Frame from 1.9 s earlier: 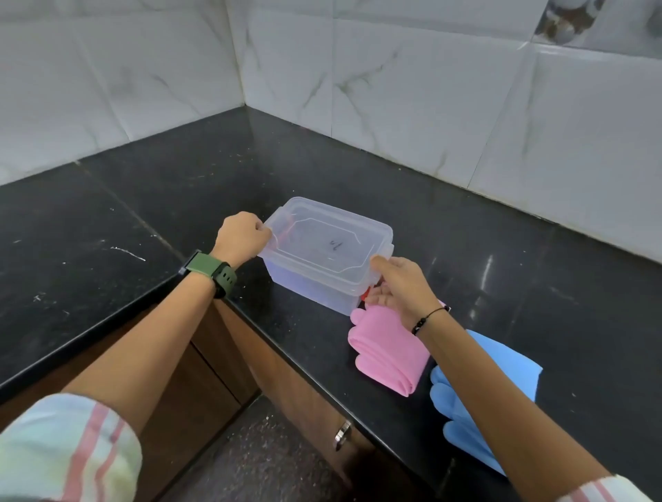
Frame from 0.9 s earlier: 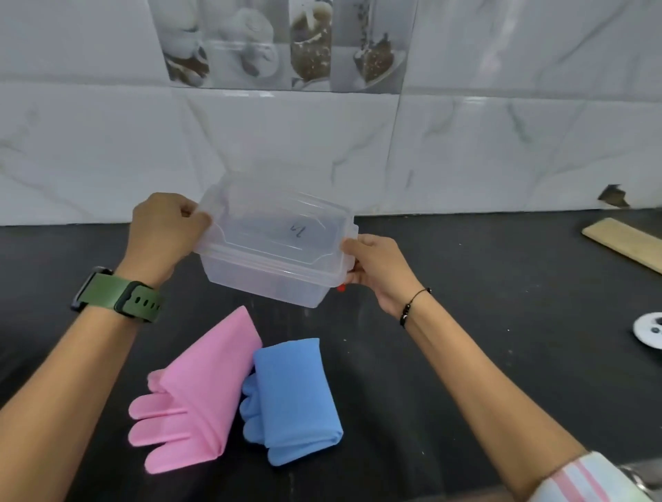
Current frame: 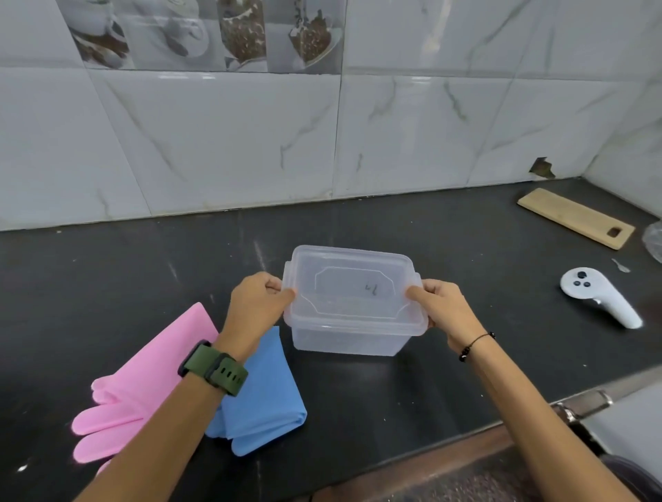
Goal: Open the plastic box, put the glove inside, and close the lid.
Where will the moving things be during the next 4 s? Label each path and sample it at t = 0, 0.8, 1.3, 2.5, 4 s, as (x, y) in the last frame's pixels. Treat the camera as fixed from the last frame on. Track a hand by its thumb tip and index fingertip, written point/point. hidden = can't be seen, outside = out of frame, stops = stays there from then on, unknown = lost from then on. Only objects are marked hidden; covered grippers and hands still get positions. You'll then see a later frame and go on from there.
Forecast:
clear plastic box: (352, 311) (355, 325) (355, 325) (358, 320) (355, 332)
clear plastic lid: (354, 289) (355, 308) (354, 308) (358, 308) (356, 319)
pink rubber glove: (145, 385) (162, 401) (150, 408) (143, 398) (143, 398)
left hand: (289, 288)/(285, 288) (164, 337)/(149, 333) (123, 368)/(108, 371) (296, 297)/(283, 305) (294, 305)/(286, 308)
right hand: (409, 293)/(411, 303) (410, 297)/(413, 311) (408, 295)/(407, 293) (406, 292)/(417, 297) (418, 312)/(417, 318)

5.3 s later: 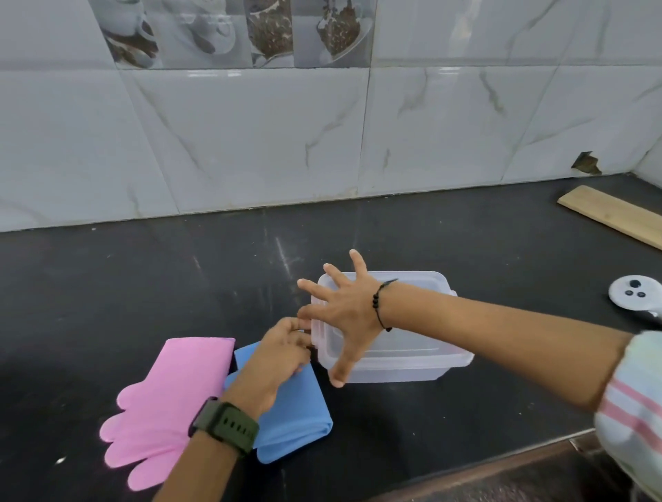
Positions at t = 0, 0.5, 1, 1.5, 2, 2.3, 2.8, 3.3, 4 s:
clear plastic box: (389, 340) (391, 337) (394, 341) (395, 343) (394, 341) (387, 348) (380, 326) (369, 317) (369, 317)
clear plastic lid: (391, 317) (390, 318) (392, 323) (394, 325) (394, 323) (429, 326) (566, 281) (520, 302) (499, 317)
blue rubber glove: (290, 409) (290, 409) (290, 409) (290, 409) (290, 409) (290, 409) (290, 409) (290, 409) (280, 396)
left hand: (305, 354)/(317, 331) (324, 345)/(322, 347) (321, 344)/(320, 339) (315, 341)/(319, 338) (317, 338)/(314, 330) (313, 342)/(317, 341) (322, 348)/(316, 342) (289, 330)/(297, 314) (286, 361)/(284, 340)
right hand: (333, 380)/(297, 309) (331, 374)/(311, 319) (329, 370)/(310, 319) (292, 327)/(315, 322) (282, 315)/(310, 317) (319, 291)/(350, 295) (484, 237)/(527, 235) (474, 345)/(485, 335) (333, 449)/(319, 451)

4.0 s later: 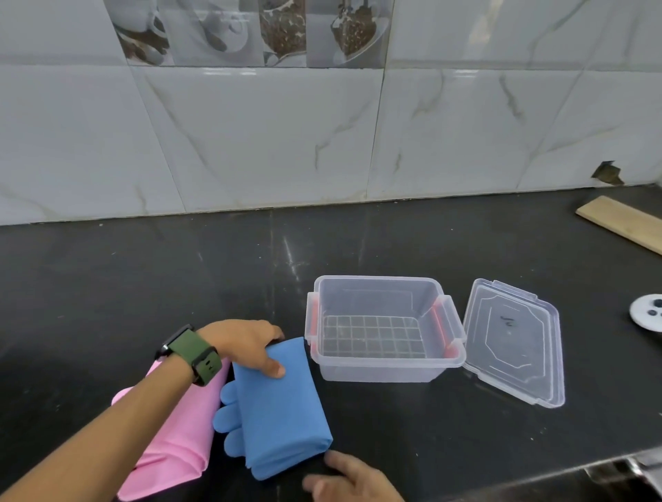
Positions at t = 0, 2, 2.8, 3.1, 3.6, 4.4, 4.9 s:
pink rubber glove: (174, 435) (174, 435) (131, 443) (130, 450) (226, 323) (386, 330) (391, 329)
blue rubber glove: (277, 408) (377, 327) (386, 375) stops
left hand: (286, 370)/(284, 347) (369, 324)/(361, 323) (91, 453)/(94, 458) (153, 450)/(164, 457) (228, 322)/(228, 309) (346, 312)/(341, 283) (365, 295)/(370, 290)
right hand: (331, 469)/(316, 469) (413, 317)/(406, 313) (175, 352)/(201, 335) (162, 398)/(192, 371) (250, 290)/(244, 287) (395, 323)/(398, 316) (466, 283)/(466, 282)

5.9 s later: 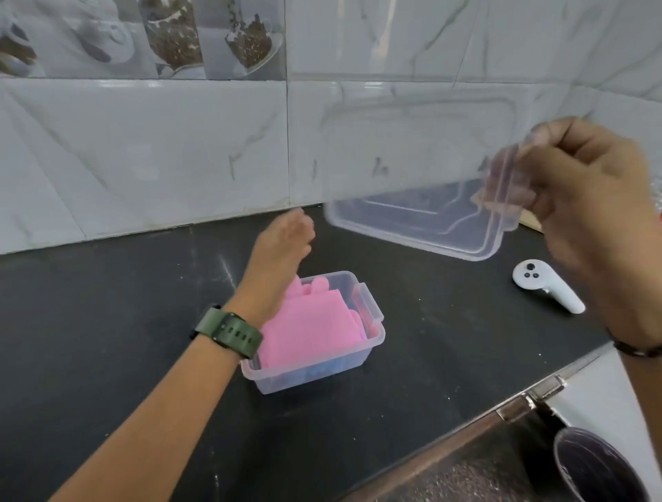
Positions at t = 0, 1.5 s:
clear plastic box: (312, 335) (241, 367)
clear plastic lid: (419, 176) (226, 352)
left hand: (311, 223)/(318, 214) (150, 365)/(147, 392)
right hand: (512, 156)/(527, 150) (295, 290)/(298, 309)

